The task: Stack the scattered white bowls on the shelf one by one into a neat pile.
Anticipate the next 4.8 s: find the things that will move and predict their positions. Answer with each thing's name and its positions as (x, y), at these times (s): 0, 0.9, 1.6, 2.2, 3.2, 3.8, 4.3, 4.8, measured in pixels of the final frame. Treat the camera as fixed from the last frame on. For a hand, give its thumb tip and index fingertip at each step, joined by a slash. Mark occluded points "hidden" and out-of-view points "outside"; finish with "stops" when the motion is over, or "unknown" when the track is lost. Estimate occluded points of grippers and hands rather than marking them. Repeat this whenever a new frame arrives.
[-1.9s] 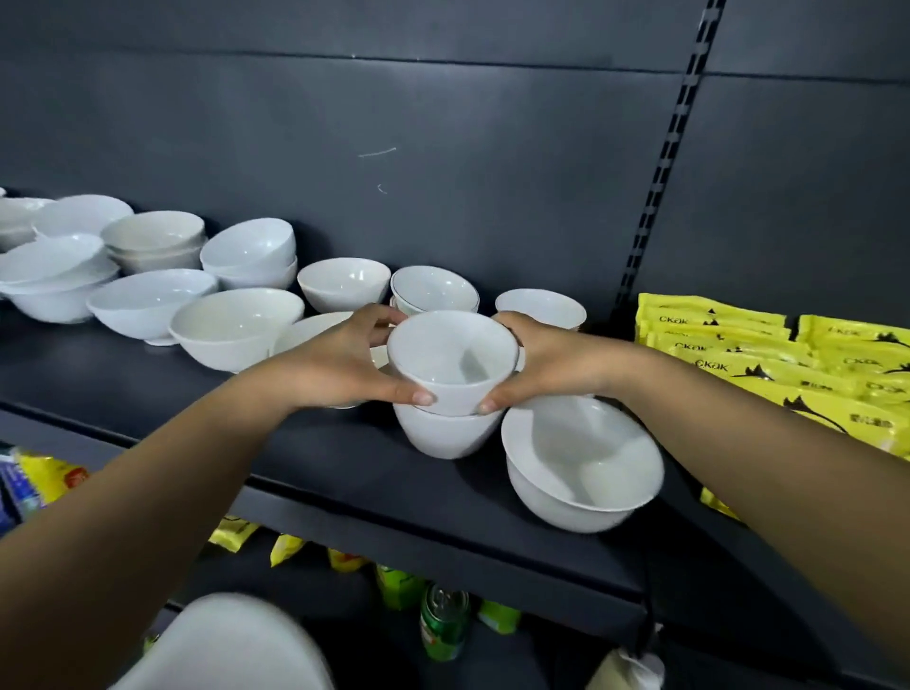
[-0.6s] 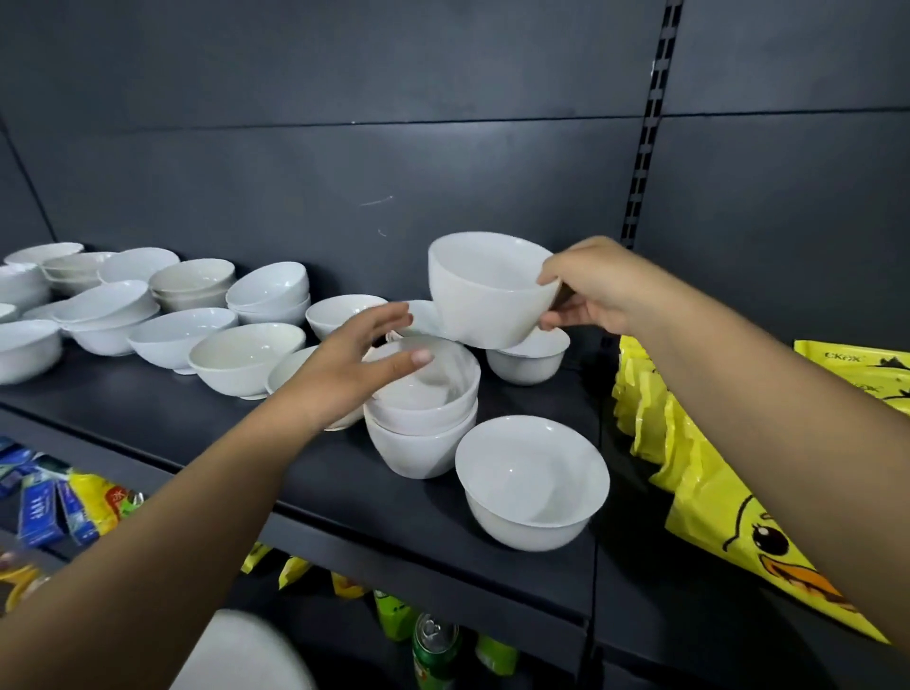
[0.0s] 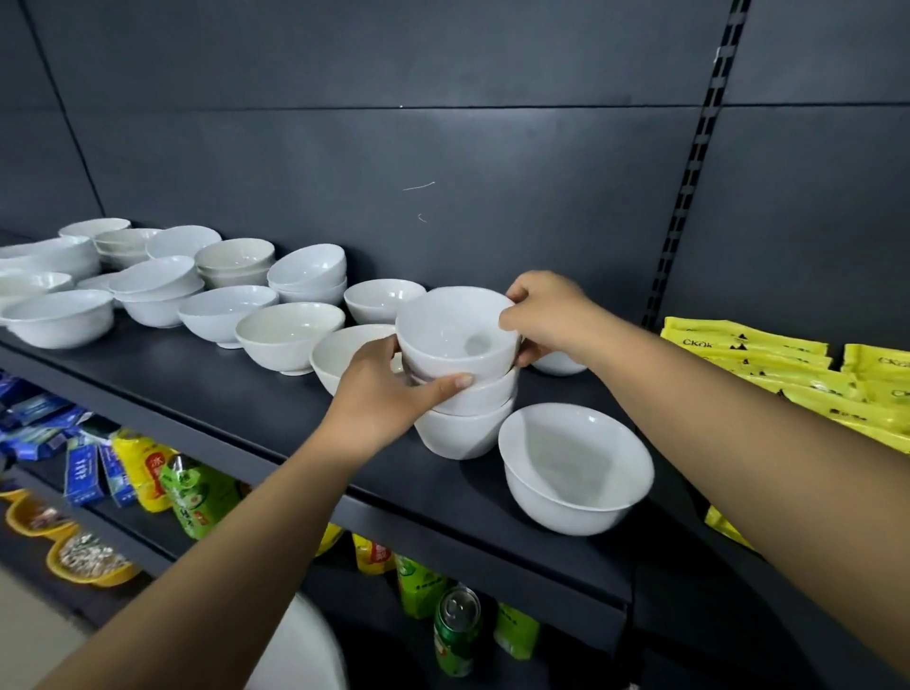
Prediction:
deep white bowl: (462, 431) (487, 402) (530, 381) (526, 362) stops
deep white bowl: (466, 394) (490, 367) (531, 346) (527, 331) stops
deep white bowl: (456, 334) (485, 318) (531, 301) (536, 295) stops
white bowl with flared rim: (559, 364) (564, 340) (663, 264) (583, 429) (553, 431) (377, 412) outside hidden
white bowl with flared rim: (574, 467) (574, 467) (574, 467) (568, 502) (554, 495) (387, 480) outside hidden
left hand: (471, 371)/(440, 339) (501, 404)/(456, 330) (543, 374)/(491, 312) (570, 536)/(528, 384) (551, 520)/(507, 387) (403, 509)/(370, 400) unknown
right hand: (518, 317)/(503, 315) (576, 348)/(576, 350) (693, 277)/(691, 271) (636, 420)/(629, 421) (578, 384)/(557, 394) (416, 349)/(379, 373) unknown

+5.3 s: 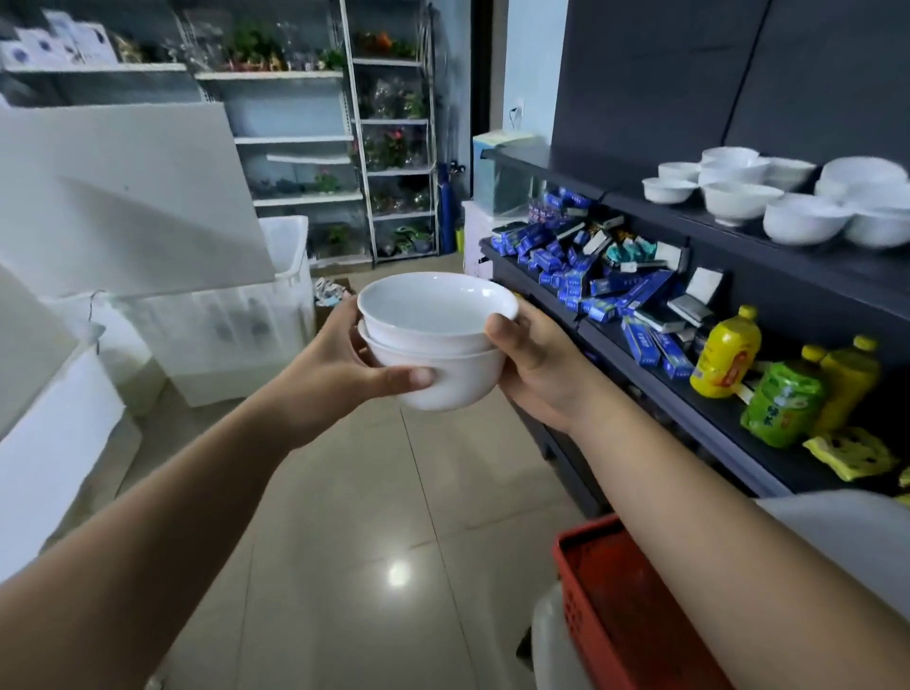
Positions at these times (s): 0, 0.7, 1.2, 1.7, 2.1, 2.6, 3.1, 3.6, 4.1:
white bowl with flared rim: (437, 312) (521, 150) (667, 138) (817, 148) (808, 175) (827, 183) outside outside outside
white bowl with flared rim: (438, 377) (522, 199) (661, 178) (798, 182) (788, 204) (800, 207) (881, 226) stops
white bowl with flared rim: (806, 219) (806, 219) (806, 219) (806, 219) (806, 219) (792, 234) (875, 259) (875, 253) (880, 260)
left hand: (436, 387)/(416, 302) (512, 189)/(529, 166) (642, 170)/(684, 149) (784, 184)/(839, 165) (775, 210)/(834, 192) (785, 222)/(838, 188) (851, 210)/(887, 204) (870, 194)/(851, 191) (864, 206)/(855, 209)
right hand: (474, 329)/(436, 299) (528, 172)/(539, 161) (660, 183)/(692, 157) (797, 187)/(835, 152) (782, 210)/(828, 183) (786, 227)/(853, 201) (844, 246)/outside (852, 238)/outside (853, 246)/outside

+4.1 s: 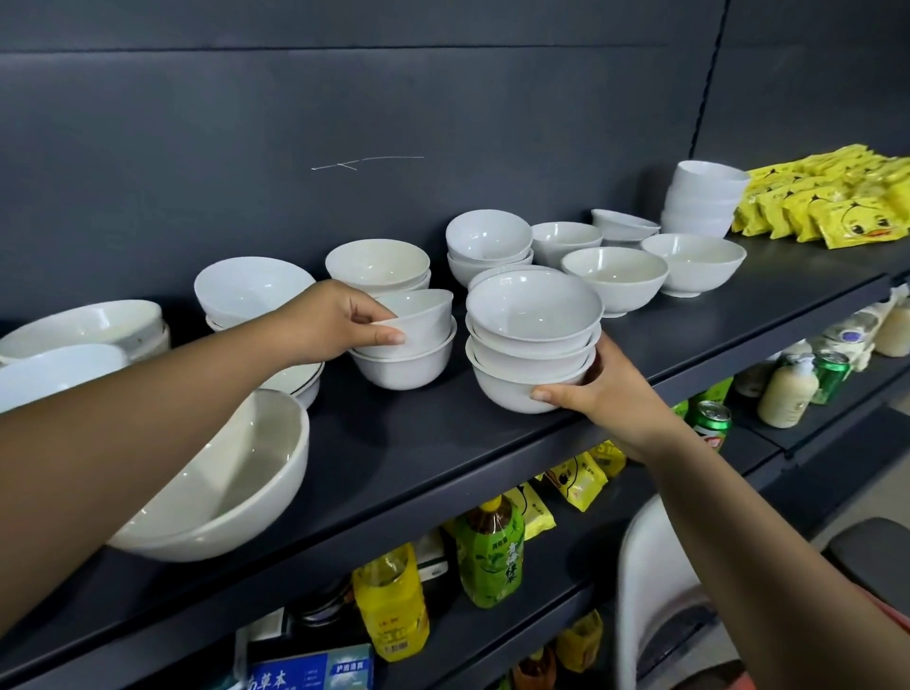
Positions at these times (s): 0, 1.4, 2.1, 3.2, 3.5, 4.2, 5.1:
white bowl with flared rim: (533, 309) (444, 174) (385, 253) (372, 249) stops
white bowl with flared rim: (530, 357) (450, 233) (392, 289) (387, 283) stops
white bowl with flared rim: (526, 390) (453, 282) (396, 317) (387, 317) stops
white bowl with flared rim: (405, 320) (394, 341) stops
large cream bowl: (213, 479) (213, 479) (213, 479) (213, 479) (213, 479) (115, 536) (249, 425)
small dark-rimmed white bowl: (296, 383) (296, 383) (296, 383) (296, 383) (296, 383) (250, 387) (192, 327)
left hand: (404, 338)/(398, 347) (439, 284)/(429, 240) (389, 337)/(396, 294) (281, 306)/(284, 305) (213, 471)/(205, 400) (86, 625)/(75, 638) (208, 464)/(181, 403)
right hand: (521, 403)/(544, 317) (473, 285)/(447, 222) (409, 331)/(390, 270) (393, 313)/(410, 257) (302, 327)/(296, 289) (259, 415)/(256, 409) (229, 326)/(221, 335)

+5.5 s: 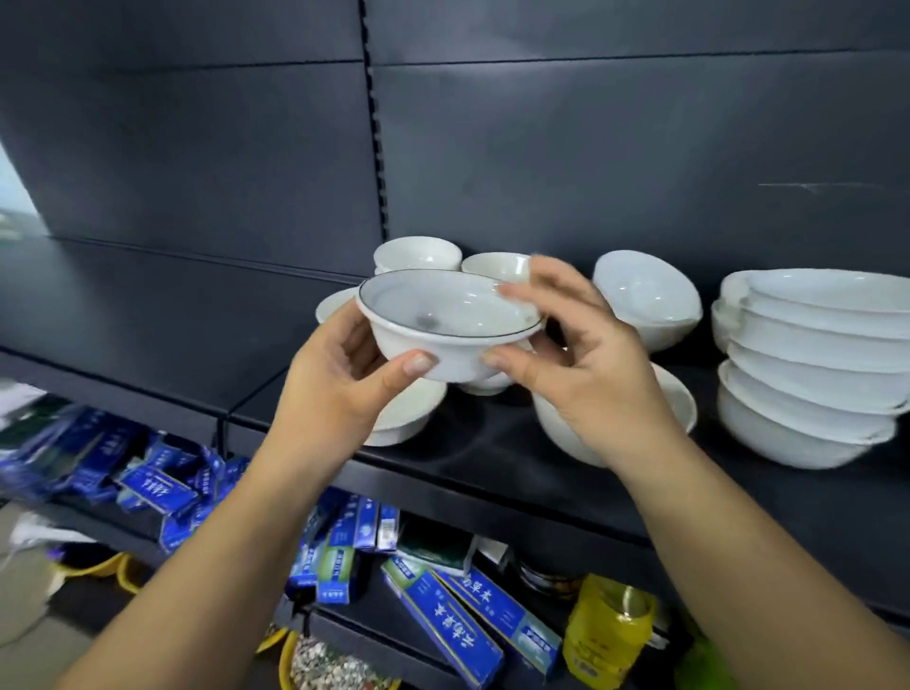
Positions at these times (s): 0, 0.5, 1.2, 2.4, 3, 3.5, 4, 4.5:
small dark-rimmed white bowl: (451, 323) (356, 366) (423, 380) hidden hidden hidden outside outside
shallow white bowl: (404, 410) (404, 410) (338, 385) hidden outside outside outside outside
left hand: (451, 359)/(419, 295) (339, 407)/(347, 330) (329, 408)/(355, 406) unknown
right hand: (465, 369)/(489, 291) (375, 418)/(394, 375) (433, 447)/(484, 425) unknown

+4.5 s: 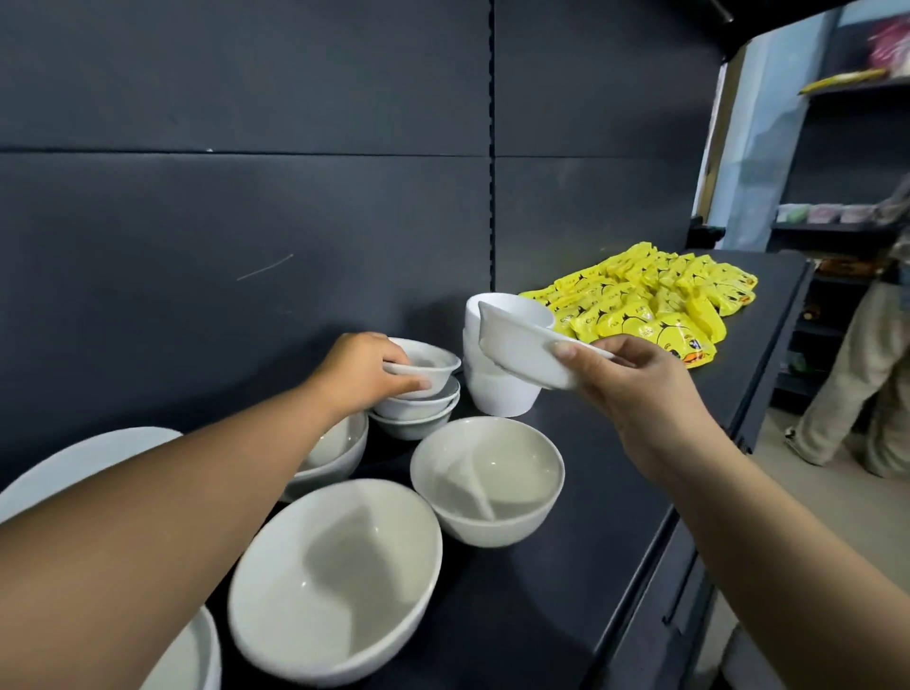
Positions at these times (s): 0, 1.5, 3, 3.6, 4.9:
small dark-rimmed white bowl: (537, 349) (406, 353) (401, 344) stops
left hand: (431, 378)/(412, 370) (380, 360)/(380, 350) unknown
right hand: (559, 349)/(582, 361) (385, 361)/(421, 358) unknown

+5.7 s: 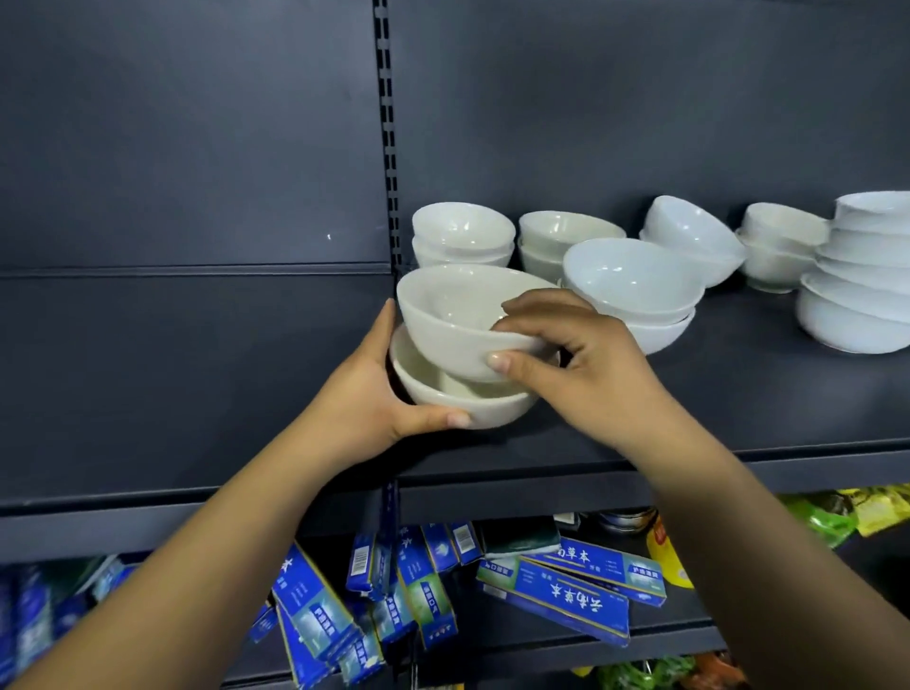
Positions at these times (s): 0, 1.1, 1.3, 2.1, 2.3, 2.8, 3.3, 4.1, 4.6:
large cream bowl: (476, 319) (565, 97) (603, 131) (592, 198) stops
large cream bowl: (462, 397) (553, 158) (594, 182) (586, 226) stops
white footed bowl: (654, 331) (654, 331) (654, 331) (654, 331) (629, 337) (611, 345) (643, 342) (669, 351) (669, 351)
small bluish-white bowl: (692, 229) (692, 229) (692, 229) (692, 229) (692, 229) (692, 229) (692, 229) (724, 191) (754, 183)
left hand: (486, 429)/(433, 288) (556, 181)/(532, 101) (589, 193)/(555, 122) (602, 213)/(552, 152) (646, 319)/(621, 245) (633, 309)/(618, 250) (658, 327)/(639, 249) (701, 322)/(660, 350) (710, 325)/(669, 311)
right hand: (484, 354)/(471, 322) (581, 137)/(613, 95) (614, 163)/(641, 132) (639, 223)/(638, 210) (689, 309)/(640, 241) (643, 326)/(641, 269) (701, 243)/(719, 218) (702, 205)/(729, 227) (775, 192)/(765, 167)

